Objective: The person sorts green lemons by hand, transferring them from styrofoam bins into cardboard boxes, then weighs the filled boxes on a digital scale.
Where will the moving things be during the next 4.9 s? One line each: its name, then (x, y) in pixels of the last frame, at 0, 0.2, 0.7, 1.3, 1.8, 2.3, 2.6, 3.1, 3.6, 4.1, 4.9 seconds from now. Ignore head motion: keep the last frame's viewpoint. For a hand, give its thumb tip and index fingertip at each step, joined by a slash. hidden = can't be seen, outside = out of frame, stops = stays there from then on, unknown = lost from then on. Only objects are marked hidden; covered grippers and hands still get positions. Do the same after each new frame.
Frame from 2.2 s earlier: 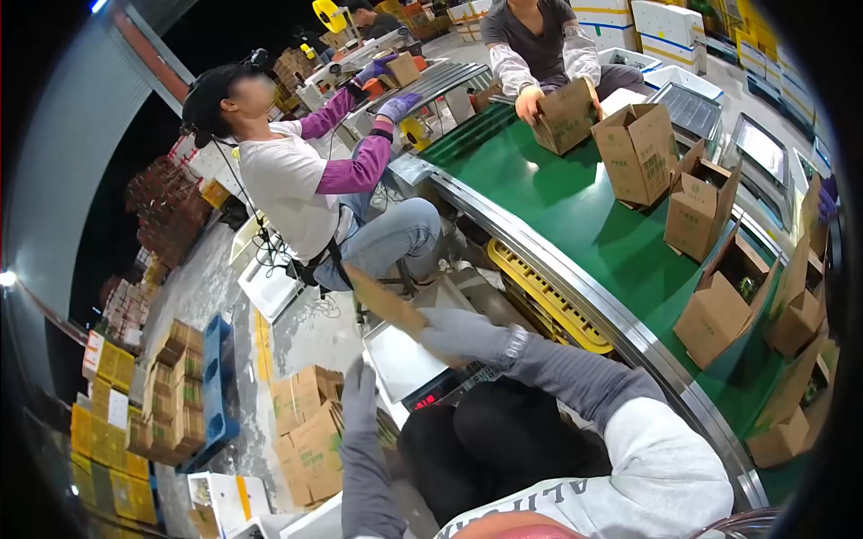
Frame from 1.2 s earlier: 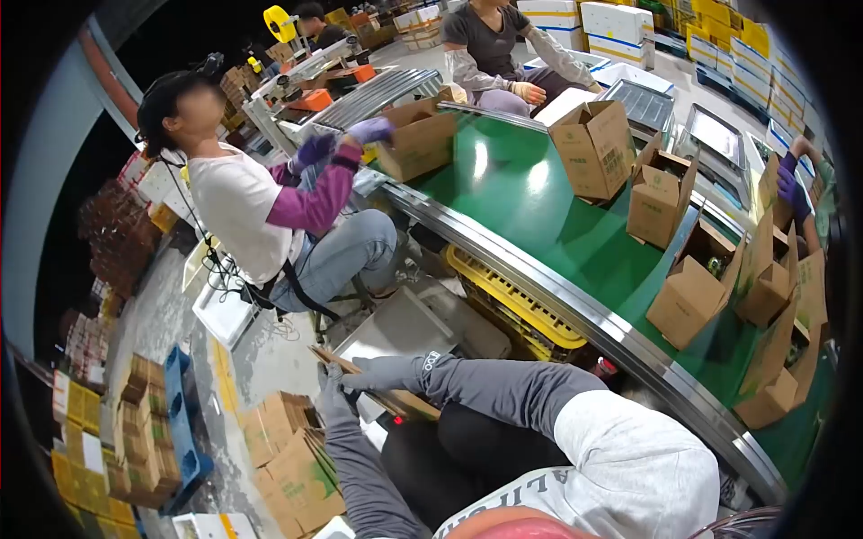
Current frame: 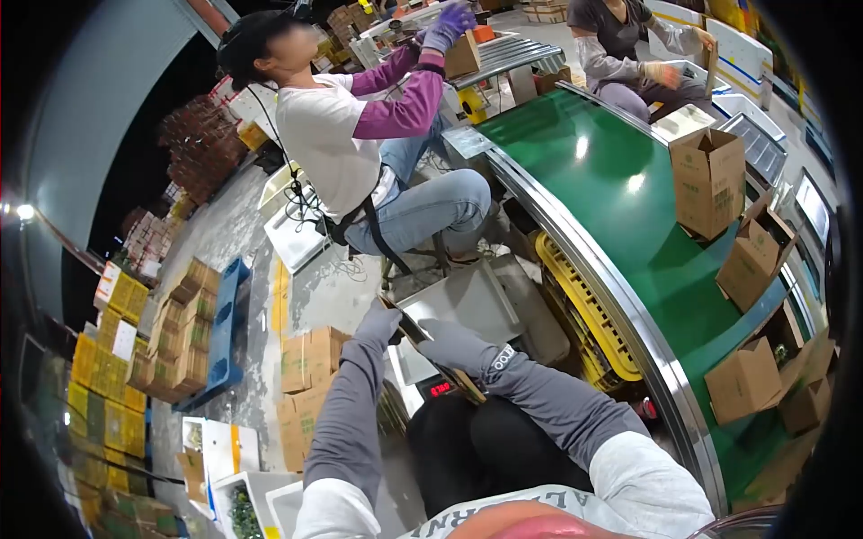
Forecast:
brown cardboard box with green print: (429, 345) (419, 331) (400, 301) (389, 297) (432, 292) (434, 317) (445, 328) (439, 313) (449, 310) (451, 303) (350, 380)
left hand: (399, 311)/(392, 302) (396, 313)/(386, 300) (413, 315)/(406, 305) (392, 306)/(377, 289) (418, 321)/(411, 299) (396, 295)/(386, 259) (408, 294)/(415, 277) (403, 288)/(402, 281) (414, 272)/(417, 277) (398, 262)/(405, 258) (320, 400)/(332, 387)
right hand: (423, 345)/(422, 331) (426, 333)/(424, 322) (423, 313)/(424, 297) (420, 322)/(419, 304) (445, 289)/(456, 286) (444, 308)/(449, 302) (448, 299)/(455, 296) (408, 273)/(403, 272) (406, 286)/(415, 266) (417, 305)/(424, 275) (339, 384)/(310, 324)

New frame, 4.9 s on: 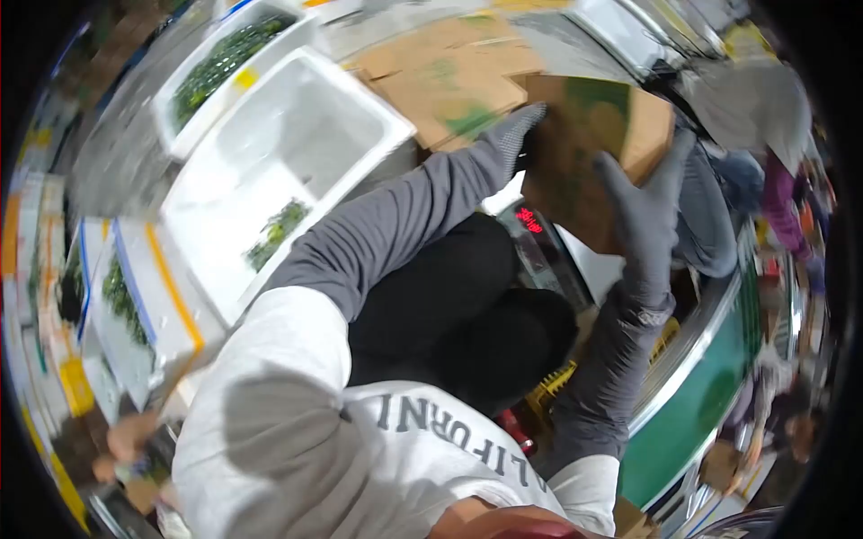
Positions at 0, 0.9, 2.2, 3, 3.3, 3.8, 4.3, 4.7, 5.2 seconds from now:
brown cardboard box with green print: (593, 159) (303, 168) (284, 151) (628, 277) (602, 260) (599, 286) (583, 271) (589, 278) (618, 275)
bunch of wrapped green lemons: (283, 226) (302, 243) (254, 198) (581, 283) (573, 262) (559, 289) (553, 258) (576, 263) (600, 268)
small handful of wrapped green lemons: (262, 252) (262, 252) hidden (285, 245) (281, 225) (271, 166) (719, 321) (671, 293) (640, 277)
left hand: (535, 103)/(549, 114) (277, 246)/(267, 244) (216, 147)/(244, 146) (293, 236)/(295, 233) (328, 213)/(327, 206) (325, 146)/(324, 130) (662, 278)/(705, 231) (595, 309)/(626, 294) (648, 292)/(697, 270)
right hand: (604, 156)/(681, 126) (296, 153)/(300, 116) (294, 112)/(292, 127) (609, 242)/(594, 238) (603, 301)/(591, 288) (605, 324)/(593, 304) (619, 332)/(612, 292) (621, 335)/(617, 297) (632, 335)/(630, 294)

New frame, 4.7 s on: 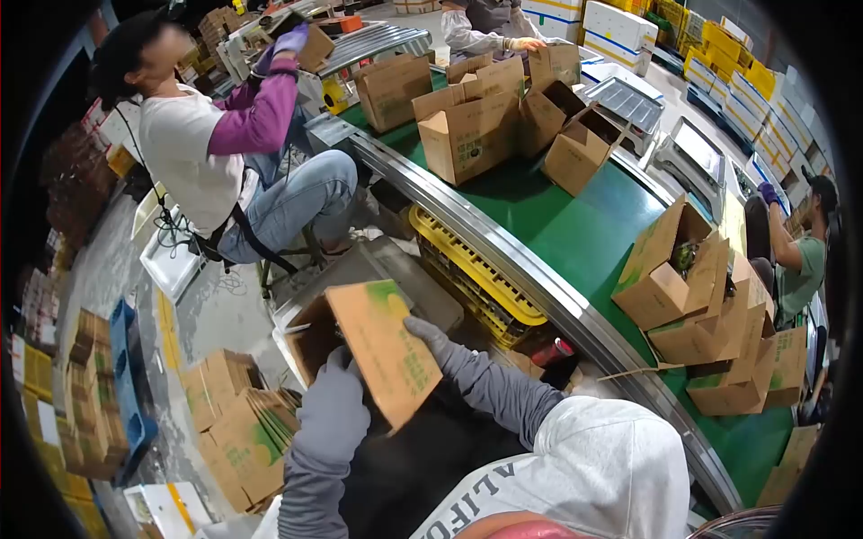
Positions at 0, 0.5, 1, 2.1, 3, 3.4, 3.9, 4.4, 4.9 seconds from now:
brown cardboard box with green print: (367, 350) (363, 312) (310, 314) (313, 333) stops
white perforated styrofoam bin: (267, 523) (267, 523) (267, 523) (267, 523) outside hidden hidden (111, 470) (144, 355)
bunch of wrapped green lemons: (349, 378) (352, 349) (300, 329) (290, 349) hidden hidden hidden hidden hidden
small handful of wrapped green lemons: (325, 330) (349, 313) (331, 310) hidden hidden hidden hidden hidden hidden
left hand: (364, 390)/(348, 357) (327, 363)/(291, 321) (275, 338)/(254, 308) (266, 336)/(258, 324) outside unknown
right hand: (405, 318)/(374, 324) (409, 295)/(374, 303) (345, 356)/(342, 361) (322, 324)/(323, 325) (277, 421)/(277, 423) (276, 436)/(277, 436) (265, 447)/(266, 448) (278, 381)/(279, 384) (240, 442)/(241, 440)

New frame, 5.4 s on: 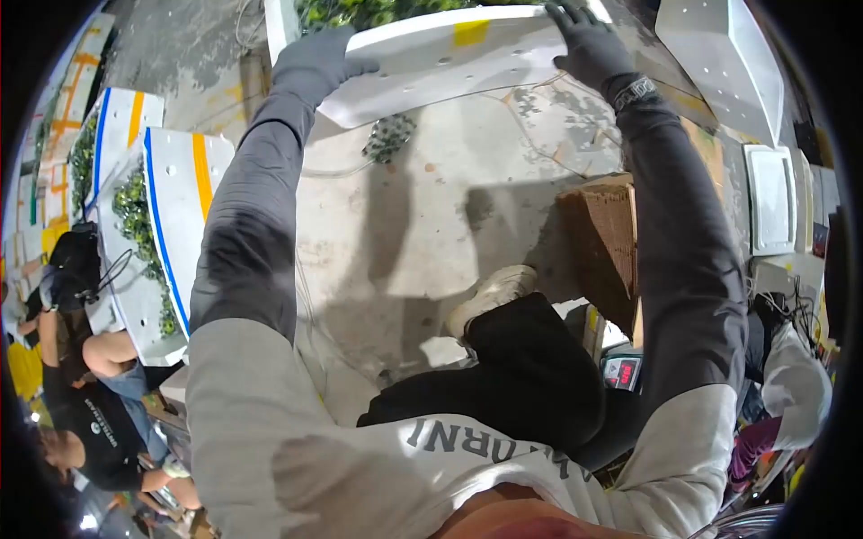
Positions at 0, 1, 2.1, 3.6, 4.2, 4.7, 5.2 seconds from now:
styrofoam bin of lemons with yellow sticker: (438, 34) (440, 103) (392, 166) (417, 200) (471, 202) (480, 240) (467, 231)
left hand: (372, 65)/(351, 37) (324, 203)/(296, 171) (360, 270)/(358, 271) (216, 157)/(218, 168) (354, 108)/(346, 92) (296, 147)/(290, 103) (412, 356)/(410, 318)
right hand: (561, 57)/(560, 10) (528, 190)/(529, 170) (316, 289)/(313, 272) (421, 343)/(413, 337) (397, 349)/(402, 334) (435, 250)/(442, 233) (562, 278)/(561, 268)

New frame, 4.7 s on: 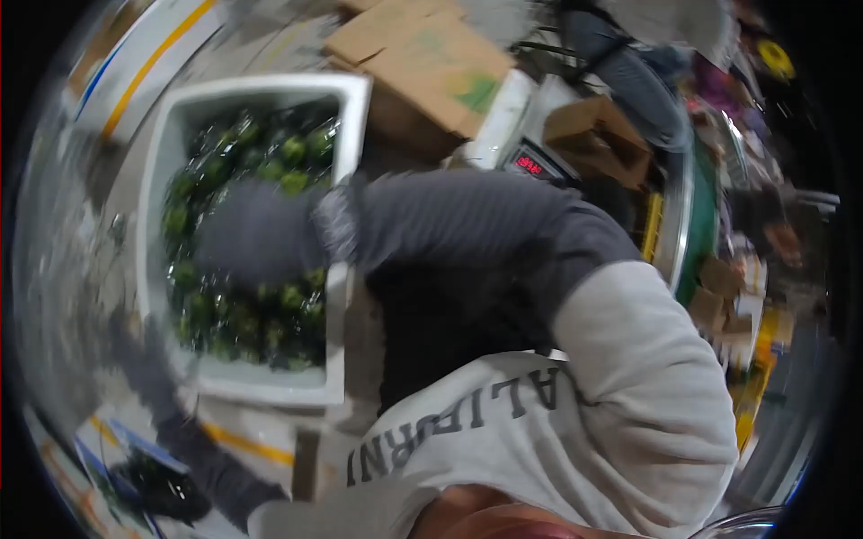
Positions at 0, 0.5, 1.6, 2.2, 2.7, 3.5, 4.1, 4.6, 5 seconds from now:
wrapped green lemon: hidden hidden (266, 204) (601, 124) (610, 154) (610, 154) (611, 149) (611, 146) (611, 143)
left hand: (161, 319)/(133, 304) (344, 340)/(315, 321) (294, 210)/(287, 197) (678, 145)/(664, 117) (636, 138)/(640, 119) (629, 123)/(639, 115) (617, 160)/(616, 139) (607, 154)/(612, 141) (634, 159)/(634, 140)
right hand: (239, 272)/(233, 260) (359, 180)/(349, 177) (655, 205)/(660, 193) (672, 223)/(673, 214) (664, 219)/(666, 209) (652, 176)/(656, 169) (647, 195)/(647, 194) (650, 218)/(649, 213) (655, 238)/(655, 233)

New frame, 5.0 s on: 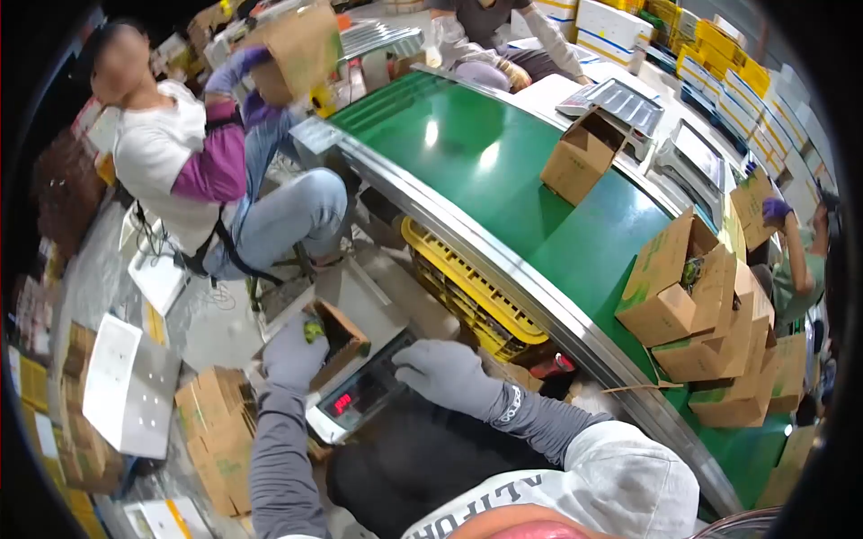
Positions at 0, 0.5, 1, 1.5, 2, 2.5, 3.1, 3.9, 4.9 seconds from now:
wrapped green lemon: (313, 330) (274, 508) (342, 463) (337, 483) outside outside outside hidden hidden
wrapped green lemon: hidden hidden hidden (258, 333) outside outside outside hidden hidden
pair of wrapped green lemons: hidden hidden hidden hidden hidden outside outside outside (310, 333)
left hand: (318, 335)/(301, 317) (250, 511)/(256, 485) (302, 493)/(308, 469) (304, 530)/(305, 510) outside outside outside (231, 538)/(227, 532) (301, 321)/(297, 324)
right hand: (404, 373)/(401, 361) (351, 356)/(346, 342) (296, 358)/(291, 350) (249, 347)/(238, 346) outside (314, 431)/(303, 416) (364, 389)/(353, 372) (403, 367)/(392, 352) (417, 358)/(407, 348)

